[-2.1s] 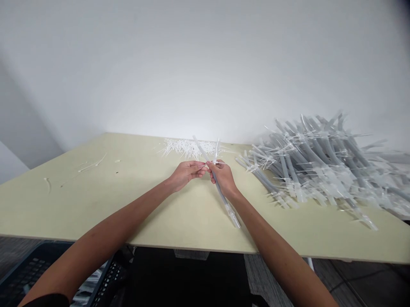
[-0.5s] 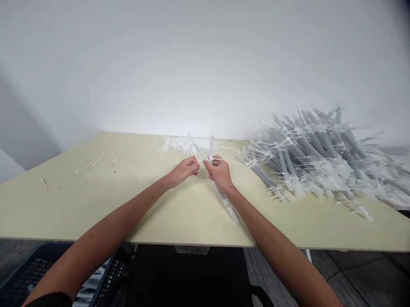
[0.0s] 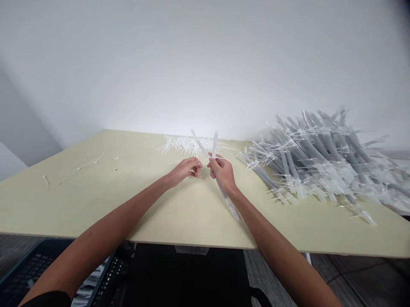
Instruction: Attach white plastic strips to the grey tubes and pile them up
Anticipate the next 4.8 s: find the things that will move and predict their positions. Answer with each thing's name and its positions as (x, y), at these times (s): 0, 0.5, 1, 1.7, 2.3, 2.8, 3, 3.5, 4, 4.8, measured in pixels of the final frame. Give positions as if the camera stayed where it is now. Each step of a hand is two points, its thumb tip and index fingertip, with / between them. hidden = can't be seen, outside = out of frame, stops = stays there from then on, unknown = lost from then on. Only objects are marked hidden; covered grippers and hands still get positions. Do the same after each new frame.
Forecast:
left hand: (202, 163)/(200, 167) (204, 160)/(202, 165) (202, 161)/(201, 172) (202, 161)/(204, 171) (197, 158)/(201, 164) (194, 167)/(194, 159) (193, 164)/(192, 160) (190, 162)/(189, 164) (191, 162)/(190, 164) (185, 161)/(188, 161)
right hand: (211, 159)/(210, 168) (207, 161)/(204, 170) (213, 156)/(207, 159) (214, 156)/(209, 163) (210, 159)/(206, 166) (212, 163)/(209, 163) (209, 163)/(209, 155) (209, 161)/(217, 153) (211, 160)/(223, 153) (210, 161)/(211, 159)

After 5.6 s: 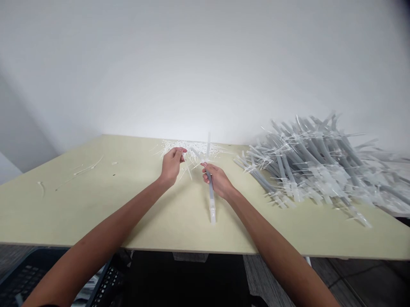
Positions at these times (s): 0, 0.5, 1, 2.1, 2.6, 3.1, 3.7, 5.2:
white plastic zip tie: (188, 167) (190, 162) (192, 160) (196, 166) (203, 169) stops
left hand: (180, 148)/(185, 152) (188, 155)/(192, 157) (190, 158)/(190, 158) (191, 162)/(190, 164) (198, 165)/(200, 167) (197, 165)/(200, 165) (201, 167)/(202, 170) (201, 168)/(200, 172)
right hand: (206, 164)/(204, 168) (195, 174)/(193, 170) (210, 163)/(209, 163) (212, 161)/(212, 159) (215, 160)/(209, 161) (219, 158)/(210, 161) (207, 164)/(203, 166) (203, 168)/(205, 166)

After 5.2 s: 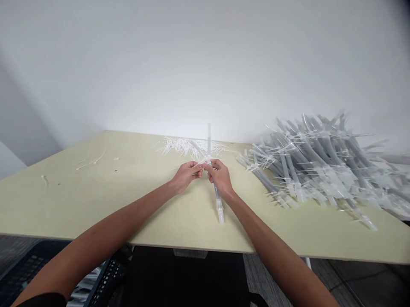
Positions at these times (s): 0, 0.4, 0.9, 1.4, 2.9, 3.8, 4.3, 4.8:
left hand: (203, 166)/(201, 170) (202, 166)/(201, 168) (203, 167)/(201, 169) (203, 165)/(203, 172) (207, 166)/(207, 178) (207, 165)/(211, 171) (206, 165)/(210, 170) (202, 165)/(201, 169)
right hand: (205, 165)/(207, 164) (205, 165)/(205, 165) (208, 163)/(206, 166) (209, 162)/(206, 167) (207, 162)/(208, 174) (210, 160)/(204, 164) (209, 161)/(204, 163) (209, 161)/(206, 165)

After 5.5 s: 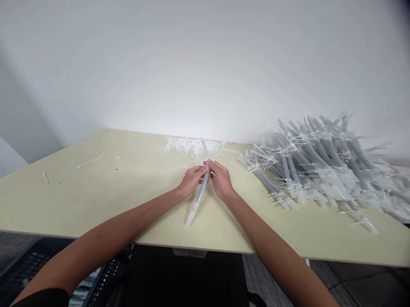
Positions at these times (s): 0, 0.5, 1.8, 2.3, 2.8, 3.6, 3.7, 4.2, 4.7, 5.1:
Y-shaped grey tube: (208, 173) (197, 165) (215, 151) (218, 147) stops
white plastic zip tie: (208, 165) (197, 159) hidden hidden hidden hidden hidden hidden hidden hidden
white plastic zip tie: hidden hidden (188, 170) (188, 167) (190, 161) (196, 163) (199, 165) (204, 170) (207, 170) (208, 171)
left hand: (207, 166)/(210, 172) (196, 157)/(197, 160) (185, 167)/(185, 168) (185, 167)/(186, 168) (190, 157)/(189, 150) (192, 158)/(191, 158) (194, 160)/(193, 160) (202, 167)/(200, 169) (209, 178)/(207, 169) (210, 178)/(207, 170)
right hand: (211, 161)/(206, 164) (198, 172)/(197, 171) (214, 161)/(213, 158) (218, 159)/(217, 154) (212, 163)/(210, 163) (211, 164)/(209, 163) (210, 164)/(208, 164) (210, 165)/(211, 167) stops

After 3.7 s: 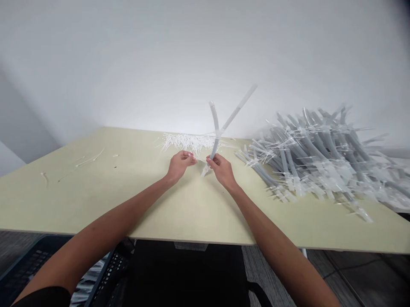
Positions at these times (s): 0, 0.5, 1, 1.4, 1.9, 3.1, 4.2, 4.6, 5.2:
white plastic zip tie: (199, 160) (203, 165) (207, 165) (207, 166) (205, 168) (201, 166) stops
left hand: (193, 156)/(193, 156) (201, 163)/(200, 164) (209, 173)/(206, 165) (210, 173)/(206, 165) (204, 167)/(202, 168) (200, 164)/(201, 164) (202, 167)/(200, 168) stops

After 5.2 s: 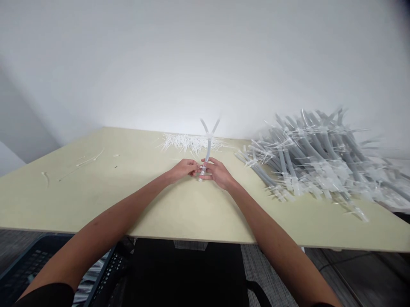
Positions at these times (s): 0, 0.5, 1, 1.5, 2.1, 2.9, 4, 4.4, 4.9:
Y-shaped grey tube: (209, 145) (207, 143) (206, 144) (206, 144) (206, 144) (207, 145) (214, 141) (218, 144) (220, 143)
left hand: (201, 166)/(199, 171) (201, 167)/(199, 170) (201, 166)/(199, 171) (200, 167)/(198, 171) (201, 167)/(198, 171) (198, 165)/(196, 166) (204, 164)/(204, 167) (201, 162)/(198, 166) (203, 162)/(201, 163)

